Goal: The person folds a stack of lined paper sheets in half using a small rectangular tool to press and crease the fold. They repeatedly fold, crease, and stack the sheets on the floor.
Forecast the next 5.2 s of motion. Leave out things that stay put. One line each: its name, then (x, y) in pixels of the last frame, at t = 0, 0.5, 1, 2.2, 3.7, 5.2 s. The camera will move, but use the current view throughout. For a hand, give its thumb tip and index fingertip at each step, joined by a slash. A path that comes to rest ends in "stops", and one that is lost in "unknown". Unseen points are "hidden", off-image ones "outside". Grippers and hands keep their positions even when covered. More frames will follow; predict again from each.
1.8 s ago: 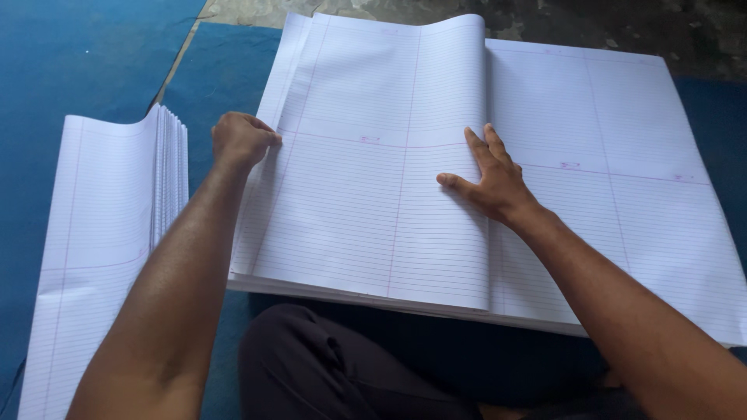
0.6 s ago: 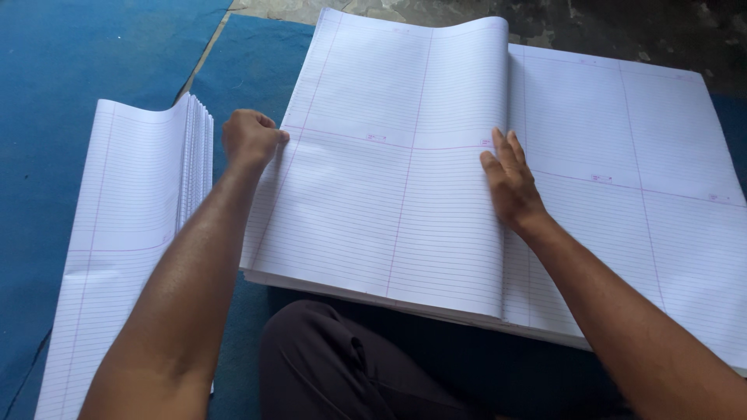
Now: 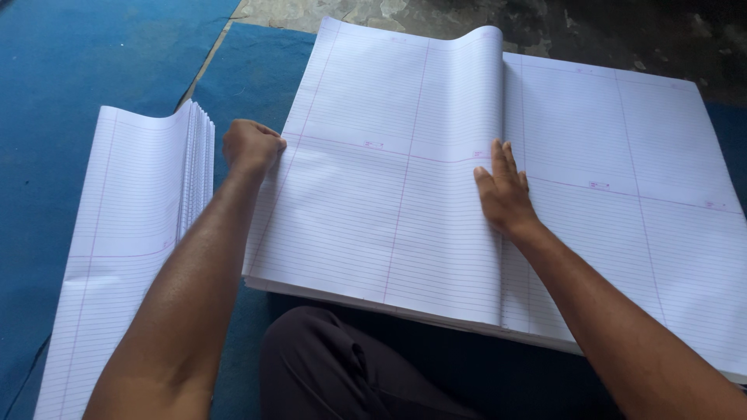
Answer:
bunch of lined paper sheets: (394, 155) (393, 156) (402, 160) (425, 156) (408, 156) (409, 142)
dark brown rectangular creasing tool: hidden hidden hidden outside (638, 180) (524, 92)
left hand: (284, 142)/(280, 142) (288, 133)/(285, 125) (360, 166)/(341, 123) (421, 174)/(400, 139) (397, 174)/(382, 138) (389, 151)/(380, 131)
right hand: (479, 169)/(500, 141) (471, 176)/(494, 142) (527, 184)/(540, 163) outside (642, 198)/(624, 171) (520, 93)/(515, 89)

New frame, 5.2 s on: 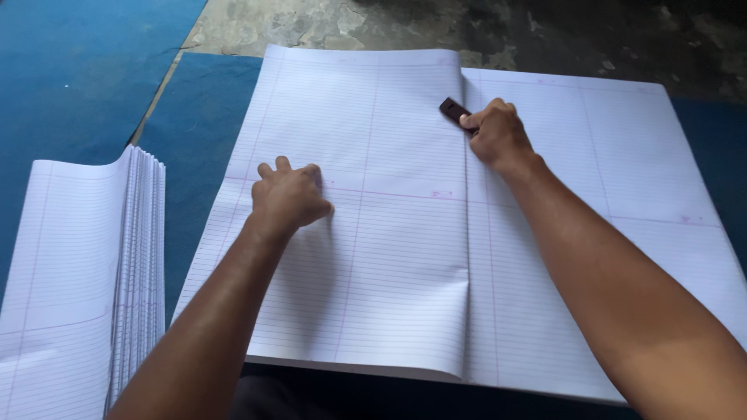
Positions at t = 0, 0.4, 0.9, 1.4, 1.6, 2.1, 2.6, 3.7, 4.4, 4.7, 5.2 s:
bunch of lined paper sheets: (348, 196) (346, 186) (344, 184) (342, 201) (342, 207) (342, 215) (345, 216) (346, 214) (345, 212) (351, 211) (397, 214)
dark brown rectangular creasing tool: (474, 126) (469, 91) (469, 86) (472, 144) (472, 179) (468, 308) (479, 382) (609, 282) (622, 280) stops
left hand: (323, 210)/(315, 186) (317, 197)/(312, 170) (312, 195)/(310, 176) (310, 214)/(310, 194) (311, 220)/(309, 199) (323, 230)/(310, 203) (318, 231)/(309, 204) (326, 227)/(304, 193) (315, 221)/(293, 190) (265, 227)/(254, 203) (286, 224)/(273, 231)
right hand: (469, 127)/(464, 123) (460, 95)/(456, 85) (465, 88)/(459, 75) (474, 156)/(459, 143) (477, 197)/(457, 181) (479, 336)/(453, 329) (501, 419)/(468, 412) (617, 308)/(614, 285) (459, 235)/(472, 234) (464, 222)/(463, 228) (531, 209)/(531, 214)

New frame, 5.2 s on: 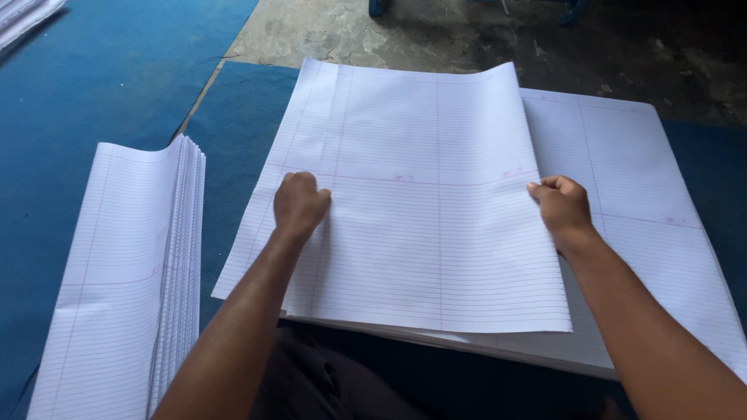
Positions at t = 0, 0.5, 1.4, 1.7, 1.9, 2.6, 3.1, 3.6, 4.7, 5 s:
bunch of lined paper sheets: (420, 187) (447, 192) (430, 183) (411, 184) (402, 184) (399, 187) (398, 187) (399, 185) (405, 191) (407, 189)
dark brown rectangular creasing tool: (608, 259) (608, 259) (608, 259) (608, 259) (608, 259) (608, 259) (608, 259) (608, 259) (600, 261) (573, 249)
left hand: (328, 192)/(317, 198) (337, 194)/(339, 187) (355, 192)/(352, 182) (353, 189)/(351, 184) (354, 190)/(345, 186) (349, 190)/(344, 186) (348, 190)/(342, 186) (348, 186)/(346, 174) (371, 225)/(367, 203) (374, 222)/(382, 173)
right hand: (530, 185)/(529, 191) (476, 179)/(487, 179) (443, 206)/(464, 170) (415, 207)/(440, 170) (401, 209)/(428, 171) (392, 210)/(420, 172) (390, 213)/(418, 174) (389, 213)/(416, 176) (592, 276)/(610, 237) (573, 263)/(578, 243)

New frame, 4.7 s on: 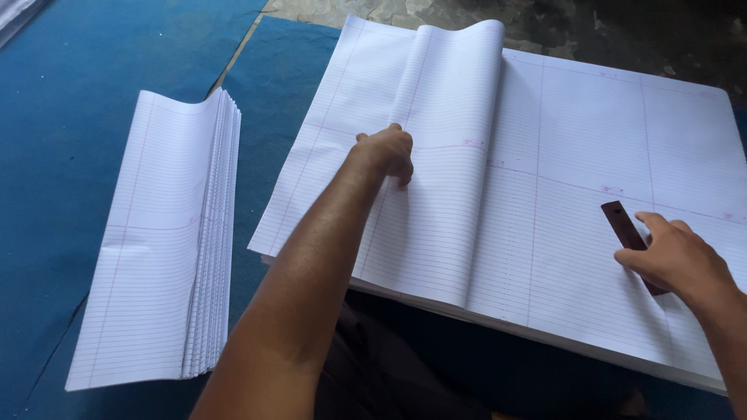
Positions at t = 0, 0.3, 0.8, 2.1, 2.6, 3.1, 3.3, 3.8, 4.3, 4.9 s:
bunch of lined paper sheets: (441, 155) (444, 153) (450, 153) (447, 143) (444, 132) (446, 132) (447, 136) (445, 147) (446, 155) (449, 158)
dark brown rectangular creasing tool: (635, 246) (608, 231) (477, 217) (504, 93) (504, 55) (508, 52) (509, 69) (499, 134) (483, 205) (467, 291)
left hand: (404, 187)/(401, 165) (407, 183)/(420, 135) (408, 177)/(437, 137) (434, 165)/(432, 125) (417, 163)/(431, 119) (415, 163)/(431, 119) (423, 169)/(433, 122) (429, 181)/(435, 130) (429, 187)/(434, 134) (429, 190)/(434, 139)
right hand: (626, 259)/(651, 221) (608, 244)/(615, 225) (487, 233)/(460, 214) (505, 101)/(496, 91) (500, 58)/(496, 50) (510, 61)/(502, 44) (512, 76)/(504, 61) (506, 139)/(490, 130) (486, 214)/(471, 205) (489, 305)/(461, 291)

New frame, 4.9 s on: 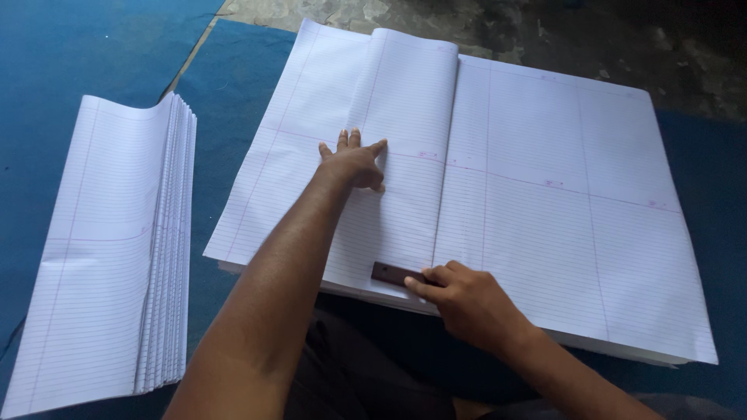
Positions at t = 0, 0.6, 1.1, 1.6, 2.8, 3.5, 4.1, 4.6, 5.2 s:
bunch of lined paper sheets: (398, 156) (402, 162) (409, 161) (414, 159) (406, 157) (403, 155) (396, 153) (413, 135) (389, 121)
dark brown rectangular creasing tool: (418, 281) (474, 260) (700, 250) hidden hidden hidden hidden hidden hidden
left hand: (380, 188)/(384, 139) (374, 183)/(385, 147) (373, 193)/(392, 150) (381, 193)/(397, 148) (377, 185)/(391, 145) (454, 181)/(422, 149) (435, 169)/(428, 151) (441, 100)/(437, 103) (367, 78)/(371, 81)
right hand: (436, 292)/(410, 280) (484, 279)/(467, 264) (685, 265)/(689, 249) (675, 295)/(678, 285) (519, 176)/(518, 165) (502, 174)/(502, 170) (503, 173)/(501, 171) (465, 156)/(468, 155) (425, 139)/(421, 151)

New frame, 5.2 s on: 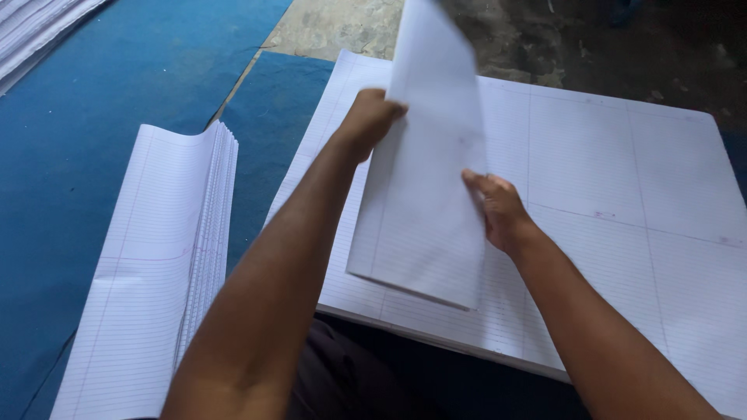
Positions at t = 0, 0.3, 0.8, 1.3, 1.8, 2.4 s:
bunch of lined paper sheets: (426, 152) (417, 171) (370, 171) (208, 187) (129, 244) (132, 265)
left hand: (404, 108)/(408, 111) (382, 170)/(370, 159) (331, 157)/(325, 131) (167, 186)/(159, 152) (93, 250)/(76, 218) (106, 263)/(77, 247)
right hand: (465, 171)/(459, 182) (447, 188)/(455, 195) (396, 187)/(414, 170) (236, 213)/(257, 184) (158, 292)/(189, 235) (160, 324)/(186, 261)

